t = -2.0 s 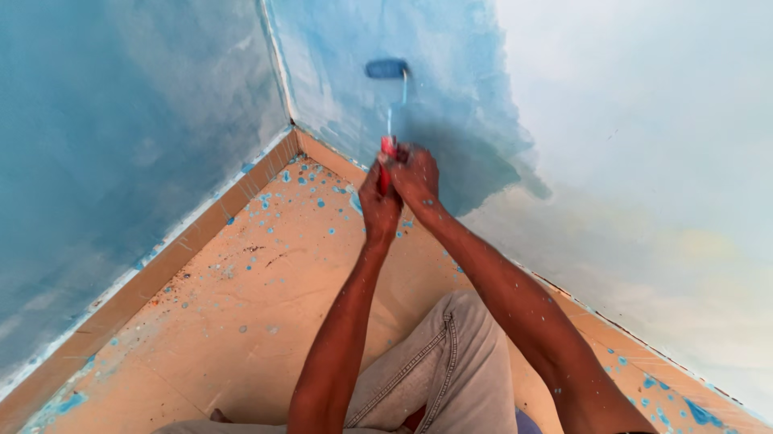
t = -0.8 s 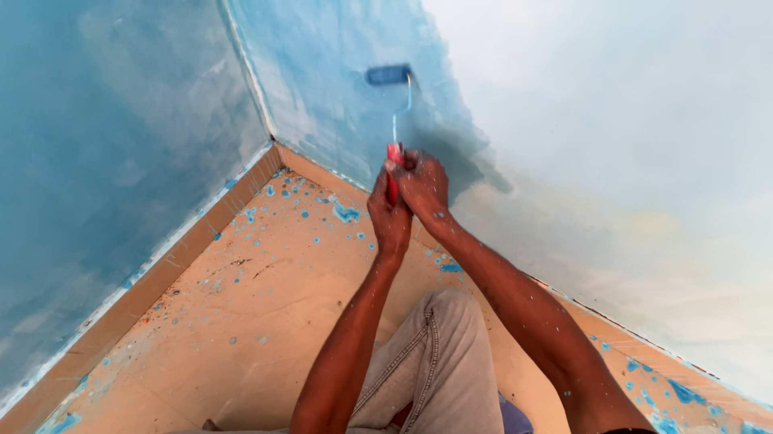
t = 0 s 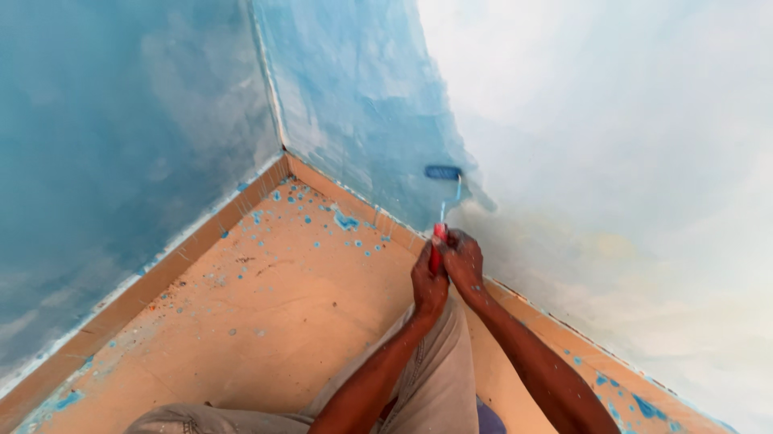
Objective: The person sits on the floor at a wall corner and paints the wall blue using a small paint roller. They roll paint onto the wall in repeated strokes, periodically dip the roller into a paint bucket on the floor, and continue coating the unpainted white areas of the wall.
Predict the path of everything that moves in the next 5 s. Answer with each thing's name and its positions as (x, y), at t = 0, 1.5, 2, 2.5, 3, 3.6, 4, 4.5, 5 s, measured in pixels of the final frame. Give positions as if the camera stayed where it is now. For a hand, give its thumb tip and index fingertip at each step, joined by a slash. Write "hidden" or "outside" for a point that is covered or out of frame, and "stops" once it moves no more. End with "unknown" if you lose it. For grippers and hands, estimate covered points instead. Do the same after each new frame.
small paint roller with red handle: (443, 212) (425, 75) (437, 111) (453, 133) (429, 54) (413, 40) (432, 117) (413, 70) outside
left hand: (442, 251)/(439, 230) (438, 152)/(438, 139) (453, 168)/(453, 154) (457, 185)/(458, 169) (436, 111)/(444, 106) (421, 113)/(424, 91) (436, 162)/(439, 151) (420, 111)/(429, 112) (374, 17)/(379, 3)
right hand: (433, 237)/(440, 238) (413, 135)/(426, 141) (430, 158)/(439, 158) (442, 169)/(446, 171) (423, 96)/(431, 94) (409, 83)/(418, 87) (425, 148)/(433, 148) (410, 101)/(417, 97) outside/(372, 2)

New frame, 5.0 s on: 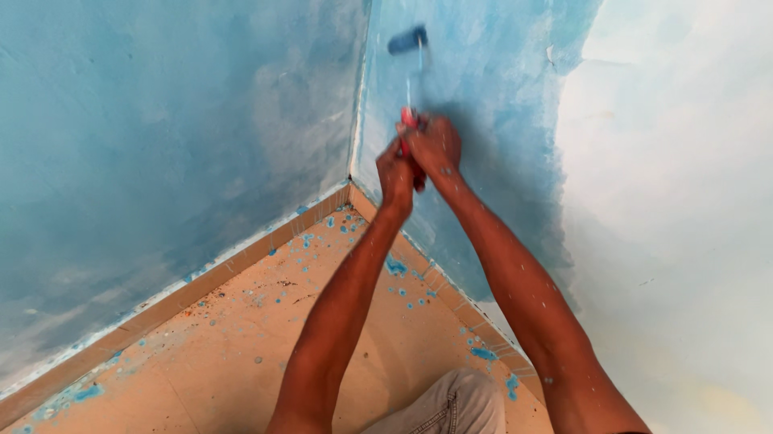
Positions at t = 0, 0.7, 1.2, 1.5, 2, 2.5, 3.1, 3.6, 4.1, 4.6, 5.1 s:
small paint roller with red handle: (408, 92) (391, 190) (403, 231) (376, 213) (389, 248) (339, 164) (347, 187) (376, 231) (347, 168) (379, 206) (402, 237)
left hand: (409, 151)/(418, 135) (378, 215)/(390, 215) (388, 253)/(402, 260) (363, 235)/(376, 234) (375, 265)/(389, 274) (340, 190)/(347, 185) (343, 212)/(352, 210) (364, 251)/(374, 255) (348, 190)/(358, 190) (374, 228)/(382, 230) (393, 255)/(403, 255)
right hand: (401, 129)/(412, 129) (381, 216)/(389, 209) (394, 255)/(405, 250) (371, 235)/(380, 230) (383, 267)/(391, 267) (337, 185)/(348, 188) (347, 205)/(351, 204) (370, 246)/(378, 248) (347, 186)/(357, 189) (374, 220)/(384, 226) (398, 247)/(407, 256)

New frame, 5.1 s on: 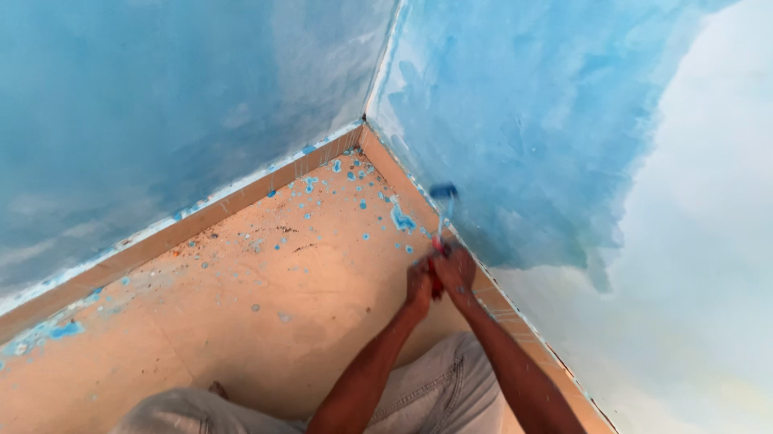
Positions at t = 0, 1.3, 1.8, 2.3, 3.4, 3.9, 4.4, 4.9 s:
small paint roller with red handle: (441, 229) outside hidden hidden outside hidden hidden hidden
right hand: (432, 242)/(442, 253) outside outside/(404, 420) (359, 406)/(364, 386) outside/(313, 426) outside outside outside

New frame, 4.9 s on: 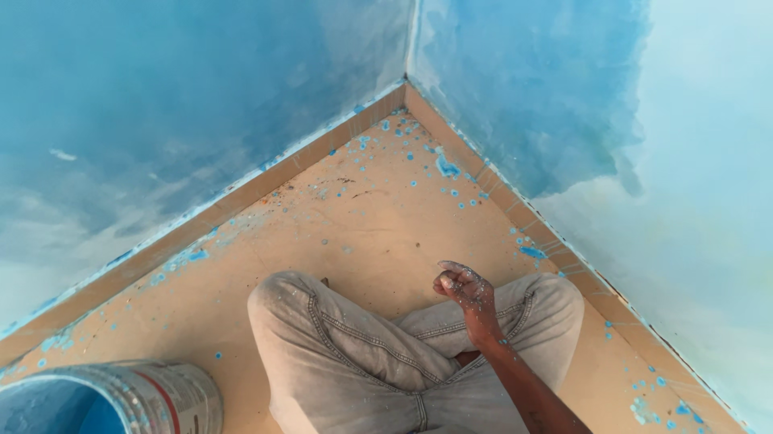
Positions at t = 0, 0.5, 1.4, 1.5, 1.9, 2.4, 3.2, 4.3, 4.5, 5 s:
small paint roller with red handle: hidden hidden (445, 118) (450, 108) (498, 107) (529, 89) (535, 56) outside outside outside
right hand: (444, 281)/(442, 266) (433, 280)/(430, 266) (427, 156)/(418, 161) (427, 144)/(422, 148) (479, 143)/(483, 138) (512, 128)/(514, 125) (519, 94)/(528, 91) outside (519, 32)/(522, 28) (527, 24)/(531, 24)

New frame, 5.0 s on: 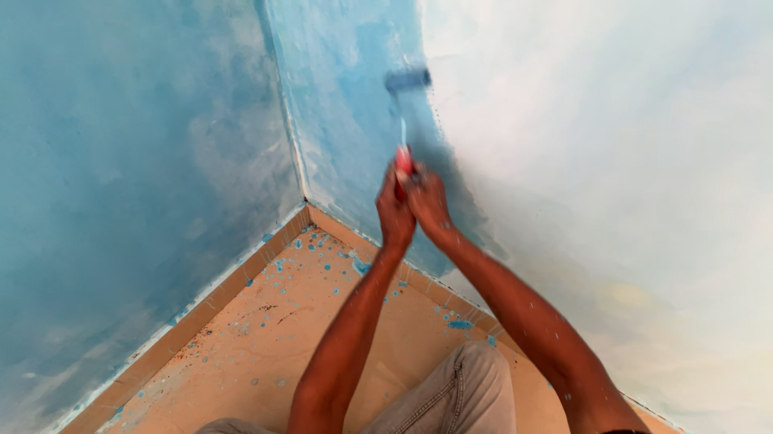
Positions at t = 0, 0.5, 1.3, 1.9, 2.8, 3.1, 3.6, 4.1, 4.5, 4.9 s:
small paint roller with red handle: (403, 133) (430, 244) (425, 258) (431, 269) (435, 304) (446, 235) (439, 297) (452, 311) (477, 200) (455, 265)
left hand: (416, 185)/(400, 160) (428, 276)/(421, 253) (423, 291)/(415, 265) (426, 306)/(423, 280) (427, 335)/(425, 310) (439, 290)/(432, 264) (430, 331)/(428, 307) (442, 345)/(442, 320) (468, 257)/(457, 223) (453, 300)/(446, 269)
right hand: (402, 175)/(405, 171) (417, 270)/(421, 262) (409, 283)/(416, 273) (417, 299)/(421, 287) (417, 328)/(424, 314) (431, 283)/(432, 272) (422, 325)/(425, 311) (435, 338)/(439, 325) (456, 247)/(458, 236) (436, 292)/(441, 276)

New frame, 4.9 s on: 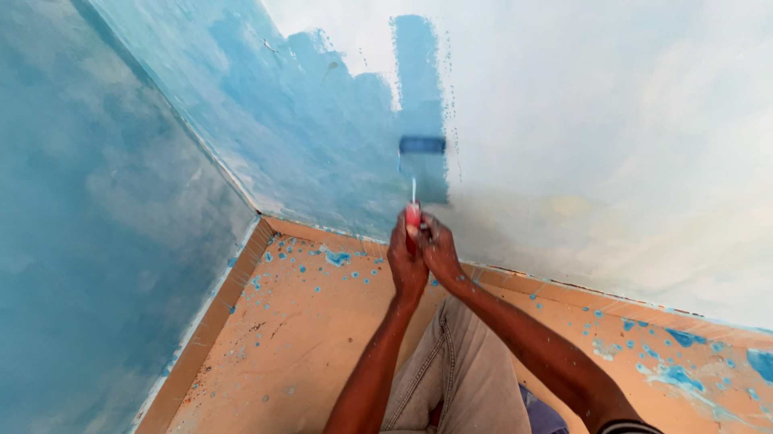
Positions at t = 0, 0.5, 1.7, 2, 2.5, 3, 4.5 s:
small paint roller with red handle: (414, 193) (382, 129) (338, 54) (363, 155) (318, 49) (311, 62) (301, 94)
left hand: (420, 221)/(406, 198) (392, 180)/(376, 157) (362, 125)/(338, 93) (377, 196)/(357, 168) (347, 118)/(326, 86) (341, 127)/(320, 97) (325, 134)/(307, 108)
right hand: (407, 222)/(409, 209) (380, 179)/(381, 168) (342, 119)/(346, 111) (358, 192)/(363, 183) (327, 112)/(331, 106) (319, 120)/(325, 115) (302, 134)/(310, 127)

